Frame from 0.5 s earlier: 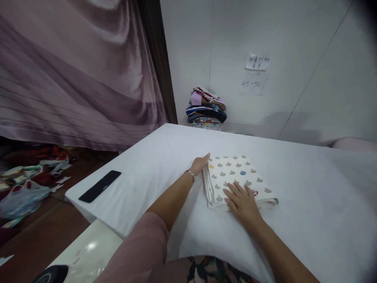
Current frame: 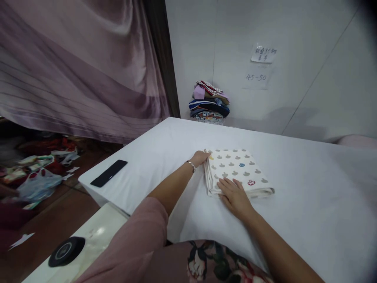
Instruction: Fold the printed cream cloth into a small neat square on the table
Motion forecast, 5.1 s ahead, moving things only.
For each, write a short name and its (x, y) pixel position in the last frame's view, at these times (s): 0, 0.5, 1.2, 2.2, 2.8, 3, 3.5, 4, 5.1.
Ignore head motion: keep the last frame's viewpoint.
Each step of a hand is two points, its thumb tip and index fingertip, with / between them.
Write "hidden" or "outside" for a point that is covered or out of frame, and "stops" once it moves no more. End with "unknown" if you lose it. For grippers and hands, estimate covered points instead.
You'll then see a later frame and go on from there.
left hand: (212, 154)/(208, 159) (208, 165)/(206, 162) (224, 182)/(227, 176) (229, 192)/(232, 182) (227, 190)/(230, 182) (228, 191)/(230, 182) (229, 196)/(232, 183) (232, 184)/(229, 184) (224, 164)/(219, 156)
right hand: (222, 194)/(216, 184) (221, 195)/(213, 183) (280, 181)/(272, 173) (277, 188)/(271, 181) (277, 191)/(270, 182) (277, 192)/(270, 184) (267, 178)/(267, 164) (240, 174)/(242, 166) (235, 158)/(238, 151)

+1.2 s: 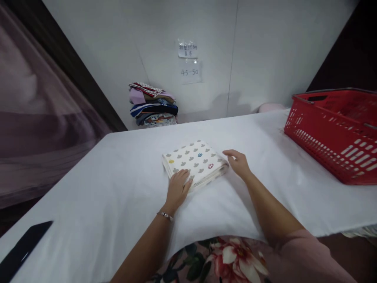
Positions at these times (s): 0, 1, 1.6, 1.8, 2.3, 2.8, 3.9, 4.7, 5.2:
folded printed cream cloth: (195, 163) (198, 161) (198, 162) (199, 163) (188, 169) (188, 169) (188, 169) (193, 173) (181, 181)
left hand: (190, 180)/(191, 173) (197, 186)/(197, 176) (195, 186)/(196, 176) (196, 186)/(196, 177) (198, 190)/(197, 177) (195, 179)/(195, 179) (186, 163)/(179, 157) (179, 172)/(167, 162) (166, 173)/(165, 173)
right hand: (229, 157)/(223, 153) (231, 163)/(226, 159) (231, 165)/(226, 161) (232, 165)/(226, 161) (219, 160)/(216, 148) (202, 165)/(203, 157) (194, 152)/(196, 145) (215, 161)/(218, 156) (212, 173)/(209, 165)

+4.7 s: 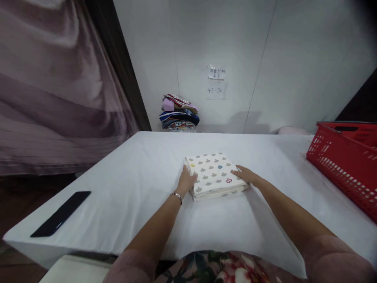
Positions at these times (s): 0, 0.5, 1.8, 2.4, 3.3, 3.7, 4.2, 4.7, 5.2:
folded printed cream cloth: (214, 174) (206, 176) (202, 176) (202, 176) (199, 177) (197, 178) (200, 177) stops
left hand: (195, 173)/(187, 163) (185, 172)/(184, 172) (182, 184)/(182, 183) (180, 183)/(180, 187) (183, 180)/(181, 183) (180, 180)/(181, 185) (187, 180)/(184, 183) (184, 183)/(182, 186) (181, 180)/(182, 177)
right hand: (231, 170)/(233, 167) (228, 180)/(225, 173) (188, 189)/(187, 181) (192, 175)/(198, 180) (185, 186)/(188, 183) (191, 174)/(195, 178) (190, 176)/(194, 180) (188, 182)/(188, 182) (185, 188)/(186, 183)

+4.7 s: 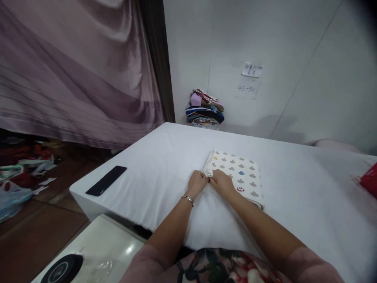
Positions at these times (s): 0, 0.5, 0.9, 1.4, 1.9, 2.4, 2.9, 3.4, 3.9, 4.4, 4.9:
folded printed cream cloth: (236, 175) (235, 175) (234, 175) (231, 176) (233, 177) (231, 178) (231, 178) (233, 178) (232, 176) (256, 178) (259, 175)
left hand: (206, 178)/(204, 180) (204, 174)/(204, 171) (207, 161)/(207, 164) (214, 163)/(209, 164) (214, 165)/(214, 162) (216, 159)/(214, 159) (219, 152)/(214, 155) (215, 151)/(213, 154) (214, 158)/(210, 159) (235, 168)/(224, 163) (227, 166)/(222, 160)
right hand: (211, 177)/(211, 177) (208, 183)/(208, 179) (214, 191)/(210, 178) (233, 172)/(232, 167) (238, 176)/(238, 170) (237, 176)/(236, 169) (243, 175)/(242, 170) (245, 173)/(244, 167) (252, 171)/(256, 163) (253, 173)/(251, 169) (247, 193)/(246, 184)

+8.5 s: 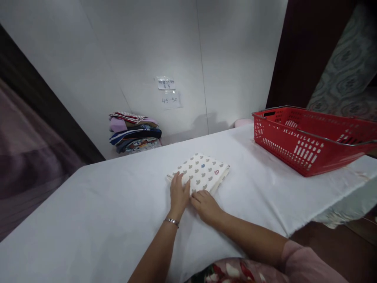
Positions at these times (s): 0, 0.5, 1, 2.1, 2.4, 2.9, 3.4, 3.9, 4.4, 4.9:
folded printed cream cloth: (199, 175) (200, 175) (201, 178) (200, 196) (200, 197) (201, 200) stops
left hand: (187, 183)/(185, 175) (193, 189)/(193, 182) (191, 192)/(186, 185) (178, 180)/(175, 182) (175, 179)/(174, 180) (174, 179)/(174, 178) (174, 185)/(172, 181) (174, 185)/(171, 184) (174, 183)/(176, 184) (177, 195)/(174, 188)
right hand: (195, 205)/(188, 205) (199, 195)/(190, 193) (202, 176)/(201, 170) (195, 184)/(192, 179) (196, 186)/(193, 180) (179, 173)/(177, 171) (174, 174)/(174, 169) (173, 173)/(173, 173) stops

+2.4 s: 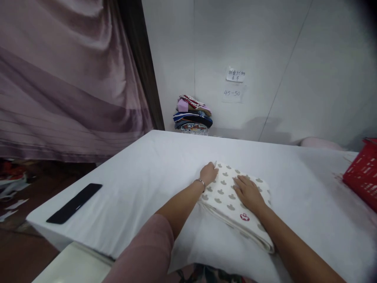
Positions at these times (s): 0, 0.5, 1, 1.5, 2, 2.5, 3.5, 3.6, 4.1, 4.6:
left hand: (216, 170)/(214, 170) (215, 169)/(215, 168) (213, 174)/(212, 170) (214, 174)/(210, 172) (214, 173)/(215, 174) (215, 185)/(214, 178) (207, 186)/(208, 184) (207, 186)/(210, 185) (205, 183)/(208, 184) (206, 185)/(206, 184)
right hand: (236, 187)/(233, 180) (221, 166)/(219, 162) (216, 164)/(216, 160) (216, 163)/(215, 163) (216, 163)/(215, 162) (215, 164)/(214, 163) (213, 165)/(217, 168) (213, 165)/(216, 168) (204, 177)/(204, 167) (234, 174)/(234, 164)

